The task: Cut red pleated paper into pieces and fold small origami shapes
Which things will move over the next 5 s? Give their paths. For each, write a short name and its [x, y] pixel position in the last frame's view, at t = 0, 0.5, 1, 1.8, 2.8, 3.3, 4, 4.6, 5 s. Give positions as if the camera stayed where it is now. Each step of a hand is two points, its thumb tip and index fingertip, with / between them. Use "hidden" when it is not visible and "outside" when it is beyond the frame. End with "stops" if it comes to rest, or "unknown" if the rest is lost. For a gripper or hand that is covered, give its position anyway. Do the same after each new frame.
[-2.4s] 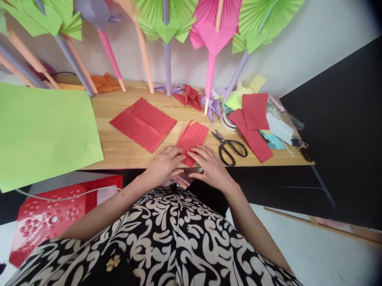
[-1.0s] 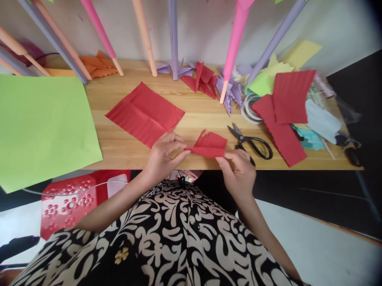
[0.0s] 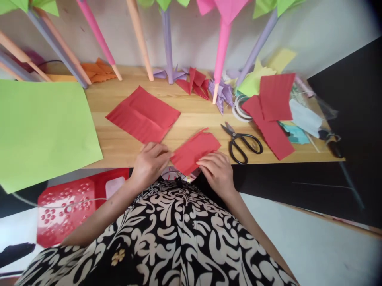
small red pleated paper folded into a triangle: [193, 153] [194, 151] [195, 148] [194, 147] [193, 148] [194, 146] [195, 147] [199, 147] [201, 145]
left hand: [171, 157]/[174, 157] [172, 161]/[175, 159] [173, 158]/[173, 159] [175, 153]/[170, 157] [167, 151]/[163, 157] [195, 179]/[200, 158] [194, 175]/[197, 157] [194, 174]/[197, 157] [190, 171]/[193, 151]
right hand: [199, 163]/[196, 164] [198, 164]/[195, 164] [201, 158]/[203, 161] [200, 155]/[204, 162] [200, 154]/[204, 162] [202, 155]/[204, 162] [204, 155]/[207, 161] [205, 167]/[200, 160] [199, 169]/[196, 159]

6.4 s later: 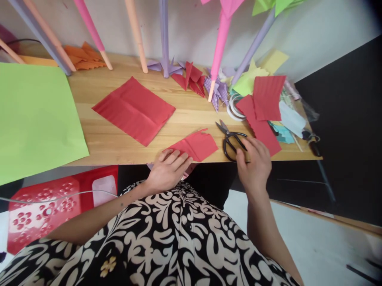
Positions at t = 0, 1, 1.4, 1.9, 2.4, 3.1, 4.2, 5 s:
small red pleated paper folded into a triangle: [192, 148] [191, 156] [191, 156] [188, 155] [190, 154] [191, 157] [190, 160] [189, 162]
black-handled scissors: [233, 141] [214, 195] [212, 193] [210, 190] [214, 192] [213, 191] [215, 194] [213, 191]
left hand: [183, 168]/[190, 159] [188, 167]/[191, 168] [191, 167]/[194, 169] [193, 186]/[190, 186] [197, 163]/[192, 176] [199, 168]/[193, 179] [198, 166]/[182, 184] [198, 169]/[184, 185]
right hand: [238, 151]/[238, 141] [215, 200]/[203, 189] [209, 192]/[198, 186] [207, 188]/[201, 196] [209, 191]/[199, 182] [209, 191]/[198, 182] [208, 194]/[200, 187] [206, 193]/[198, 186]

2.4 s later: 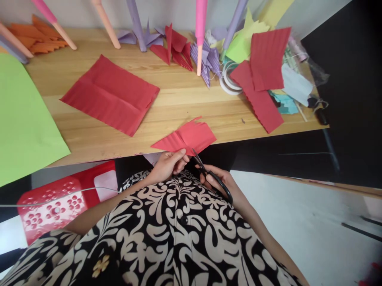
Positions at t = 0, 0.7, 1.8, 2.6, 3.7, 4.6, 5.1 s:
small red pleated paper folded into a triangle: [181, 139] [182, 142] [180, 145] [180, 148] [180, 151] stops
black-handled scissors: [209, 176] [208, 175] [209, 178] [207, 175] [205, 174] [203, 171] [204, 171]
left hand: [188, 148]/[187, 161] [191, 152]/[187, 165] [188, 150]/[175, 171] stops
right hand: [204, 175]/[195, 167] [204, 175]/[193, 167] [203, 178]/[195, 172] [200, 178]/[193, 171] [197, 178]/[197, 171] [196, 174]/[196, 172] [197, 173]/[191, 167]

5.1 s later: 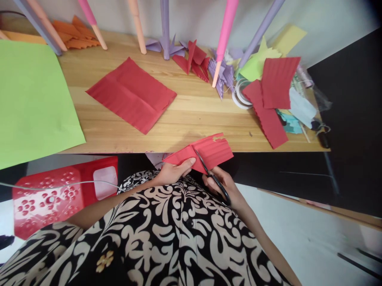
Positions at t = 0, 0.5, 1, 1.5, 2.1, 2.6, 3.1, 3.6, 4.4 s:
small red pleated paper folded into a triangle: [189, 156] [189, 157] [188, 157] [187, 158] [182, 162] [170, 170] [163, 178] [161, 166] [146, 153]
black-handled scissors: [212, 176] [210, 176] [210, 174] [208, 172] [206, 178] [196, 189] [189, 210] [193, 189] [226, 175]
red pleated paper offcut: hidden hidden hidden hidden [206, 156] [183, 144] [177, 159] [185, 159] hidden
left hand: [198, 156]/[183, 172] [199, 158]/[184, 174] [198, 158]/[184, 173] [198, 159]/[183, 174] [194, 163]/[180, 174] [180, 175]/[177, 174] [172, 184]/[165, 186] [169, 168]/[175, 173] [159, 156]/[166, 165]
right hand: [205, 177]/[198, 171] [200, 178]/[200, 174] [201, 175]/[203, 175] [197, 175]/[199, 177] [195, 181]/[196, 174] [187, 188]/[186, 180] [188, 203]/[183, 189] [196, 190]/[191, 179] [221, 171]/[212, 157]

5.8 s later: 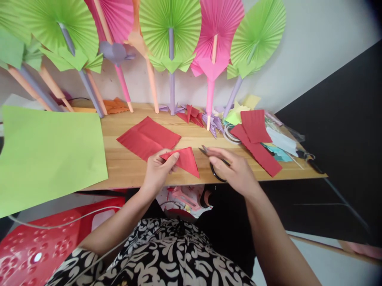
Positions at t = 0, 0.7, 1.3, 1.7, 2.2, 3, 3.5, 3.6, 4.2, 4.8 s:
small red pleated paper folded into a triangle: [184, 159] [187, 155] [181, 148] [189, 154] [196, 162] [187, 122] [191, 120] [193, 118] [204, 141] [185, 125]
black-handled scissors: [215, 162] [222, 158] [222, 158] [222, 158] [222, 158] [217, 160] [212, 154] [216, 152] [218, 138] [207, 155]
left hand: [180, 153]/[175, 162] [191, 158]/[181, 171] [183, 152]/[174, 168] [184, 153]/[174, 166] [196, 163]/[194, 153] [187, 125]/[181, 127] [189, 121]/[181, 133] [191, 123]/[184, 135] [197, 132]/[199, 135] [183, 120]/[179, 134]
right hand: [209, 159]/[205, 151] [199, 154]/[195, 153] [202, 164]/[202, 168] [198, 167]/[204, 178] [201, 169]/[202, 181] [219, 166]/[217, 156] [218, 154]/[199, 153] [222, 149]/[205, 148] [203, 145]/[208, 131] [217, 154]/[192, 158]

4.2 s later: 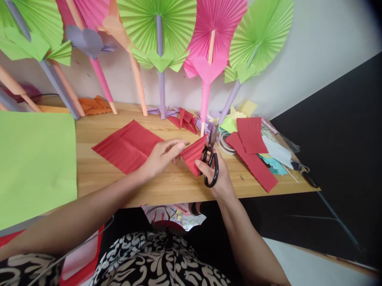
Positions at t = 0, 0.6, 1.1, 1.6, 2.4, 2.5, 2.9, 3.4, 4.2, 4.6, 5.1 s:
small red pleated paper folded into a triangle: [195, 154] [174, 135] [175, 135] [177, 137] [179, 138] [179, 138] [179, 139] [179, 139] [180, 139] [179, 138] [177, 141]
black-handled scissors: [211, 157] [195, 186] [197, 184] [200, 183] [200, 183] [201, 184] [201, 183] [201, 184] [202, 184] [202, 184] [198, 188]
left hand: [187, 145]/[190, 147] [172, 129]/[167, 145] [171, 128]/[167, 145] [177, 131]/[168, 148] [178, 132]/[170, 150] [177, 131]/[170, 150] [178, 132]/[170, 151] [178, 131]/[170, 151] [180, 132]/[170, 150] [179, 133]/[170, 150] [181, 136]/[172, 148]
right hand: [194, 160]/[201, 142] [209, 175]/[181, 175] [203, 171]/[180, 173] [205, 170]/[182, 169] [205, 169]/[185, 171] [204, 170]/[185, 171] [204, 170]/[185, 171] [205, 170]/[185, 172] [206, 169]/[186, 171] [205, 169]/[187, 170] [206, 172]/[181, 171]

